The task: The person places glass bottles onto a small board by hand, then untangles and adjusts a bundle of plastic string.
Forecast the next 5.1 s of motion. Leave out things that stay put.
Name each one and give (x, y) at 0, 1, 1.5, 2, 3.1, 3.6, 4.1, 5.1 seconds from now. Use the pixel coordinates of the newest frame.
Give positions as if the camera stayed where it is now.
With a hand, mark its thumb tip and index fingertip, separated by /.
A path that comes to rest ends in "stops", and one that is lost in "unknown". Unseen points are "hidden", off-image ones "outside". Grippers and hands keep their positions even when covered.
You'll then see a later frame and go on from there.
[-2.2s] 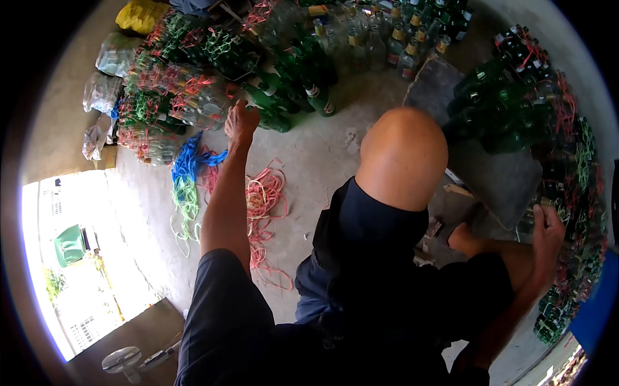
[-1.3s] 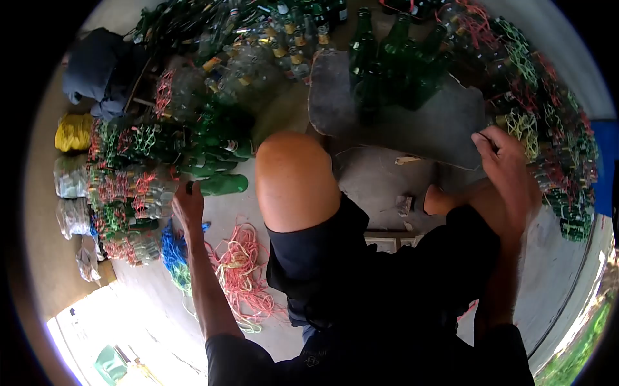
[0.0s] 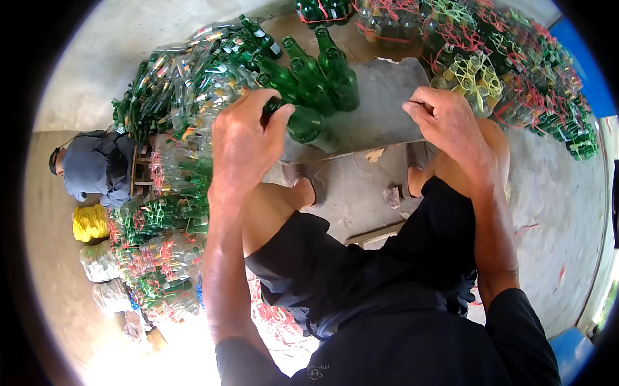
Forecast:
plain green glass bottle: (305, 125) (328, 120) (326, 114) (323, 108) stops
green glass bottle with white neck label: (199, 238) (199, 238) (199, 238) (199, 238) (215, 245) (202, 227) (228, 169) (371, 125)
left hand: (285, 106)/(279, 95) (318, 90)/(308, 81) (296, 104)/(279, 101) (192, 238)/(187, 236) (198, 253)/(198, 254) (178, 234)/(177, 230) (186, 166)/(179, 158) (359, 100)/(353, 91)
right hand: (412, 107)/(419, 109) (408, 103)/(414, 104) (401, 106)/(410, 112) (396, 107)/(406, 112) (382, 108)/(390, 110) (404, 107)/(413, 109) (414, 110)/(423, 111) (427, 111)/(435, 115)

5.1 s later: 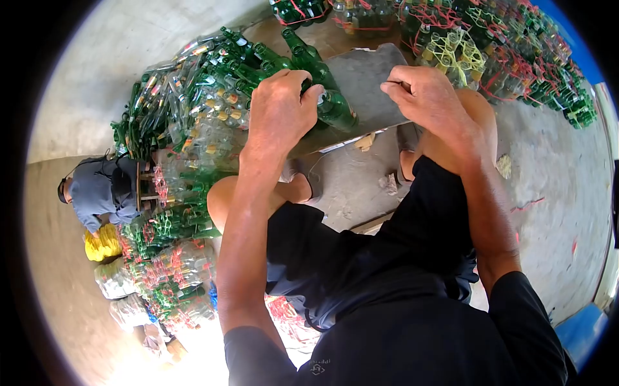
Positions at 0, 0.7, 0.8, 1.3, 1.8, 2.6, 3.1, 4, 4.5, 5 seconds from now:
green glass bottle with white neck label: (335, 109) (336, 94) (337, 94) (338, 94) (337, 96) (329, 94) stops
left hand: (317, 88)/(311, 81) (324, 70)/(316, 65) (324, 70)/(317, 65) (327, 69)/(318, 62) (327, 71)/(315, 57) unknown

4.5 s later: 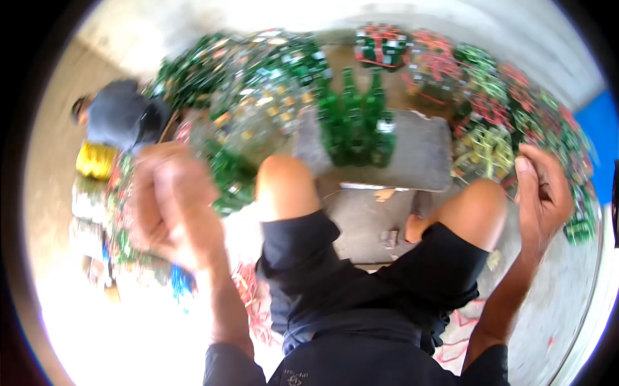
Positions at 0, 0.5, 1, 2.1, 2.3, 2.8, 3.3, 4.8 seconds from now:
knotted pink plastic string: hidden hidden hidden hidden hidden (267, 278) (244, 264) (235, 235)
left hand: (183, 161)/(190, 163) (272, 280)/(271, 281) (271, 314)/(266, 310) (263, 272)/(263, 270) (268, 281)/(263, 279) (263, 271)/(264, 270) (237, 260)/(237, 259) (259, 255)/(242, 236)
right hand: (523, 160)/(525, 147) (457, 165)/(457, 161) (456, 167)/(455, 164) (444, 161)/(446, 160) (444, 161)/(448, 159) (442, 160)/(445, 157) (434, 160)/(436, 157) (285, 245)/(294, 246)

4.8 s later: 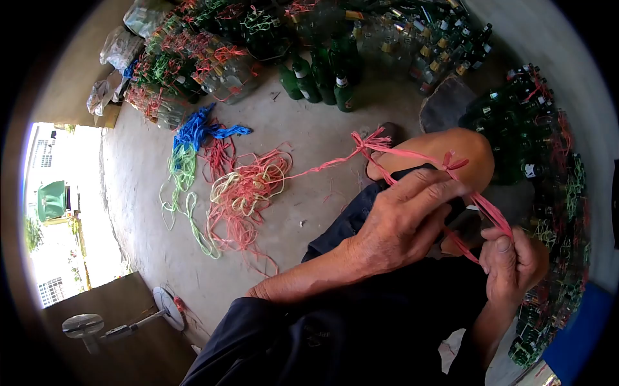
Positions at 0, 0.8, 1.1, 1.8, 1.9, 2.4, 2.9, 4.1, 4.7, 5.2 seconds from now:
knotted pink plastic string: (426, 162) (447, 198) (458, 210) (498, 240) (494, 241) (493, 241) stops
left hand: (441, 209)/(463, 184) (373, 183)/(381, 160) (402, 200)/(407, 172) (482, 234)/(481, 228) (487, 240)/(487, 235) (486, 241)/(488, 238) (488, 241)/(491, 238) (490, 238)/(492, 241) (486, 237)/(488, 236) (482, 239)/(483, 237)
right hand: (505, 238)/(488, 235) (571, 223)/(558, 219) (587, 243)/(579, 239) (526, 272)/(552, 249) (502, 270)/(531, 245) (499, 250)/(506, 246) (498, 248)/(499, 248) (499, 245)/(497, 241) (500, 245)/(498, 239) (499, 249)/(496, 246)

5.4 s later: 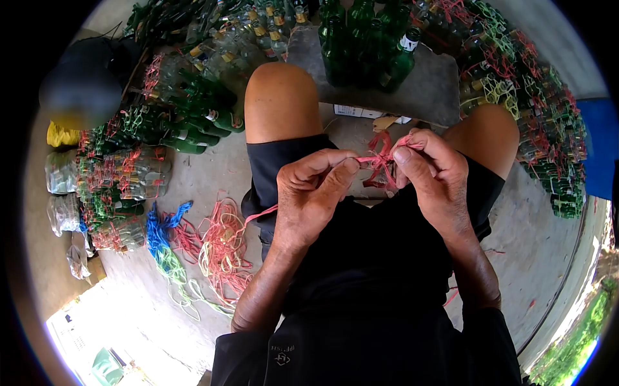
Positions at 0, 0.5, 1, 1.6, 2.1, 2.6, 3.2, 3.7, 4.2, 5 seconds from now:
knotted pink plastic string: (378, 159) (379, 159) (378, 162) (376, 164) (372, 172) (371, 182) (372, 188) (374, 186) (367, 181) (376, 190)
left hand: (353, 165)/(361, 161) (365, 169)/(366, 152) (361, 165)/(368, 158) (358, 169)/(363, 163) (372, 184)/(365, 149) (374, 191)/(374, 177) (372, 194)/(372, 190) (366, 192)/(371, 203) (361, 188)/(363, 196) (361, 185)/(361, 198)
right hand: (396, 150)/(394, 149) (400, 153)/(398, 152) (394, 156)/(391, 158) (394, 159)/(392, 159) (395, 168)/(391, 166) (393, 173)/(391, 175) (396, 179)/(396, 179) (399, 167)/(394, 169) (409, 181)/(416, 189) (385, 170)/(388, 180)

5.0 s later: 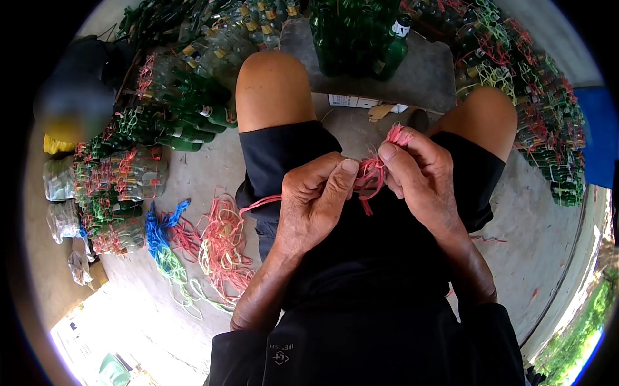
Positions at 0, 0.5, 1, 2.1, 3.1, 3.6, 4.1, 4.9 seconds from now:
knotted pink plastic string: (372, 171) (378, 173) (385, 168) (402, 172) (404, 155) (408, 155) (401, 165) (394, 167)
left hand: (356, 166)/(358, 180) (361, 175)/(358, 181) (355, 170)/(353, 174) (378, 154)/(392, 165) (357, 213)/(350, 229) (319, 157)/(346, 178) (326, 135)/(338, 171) (332, 152)/(329, 186)
right hand: (381, 150)/(385, 161) (387, 152)/(389, 163) (398, 145)/(394, 155) (417, 153)/(416, 159) (414, 141)/(416, 146) (422, 143)/(420, 141) (409, 157)/(410, 155) (405, 157)/(405, 165)

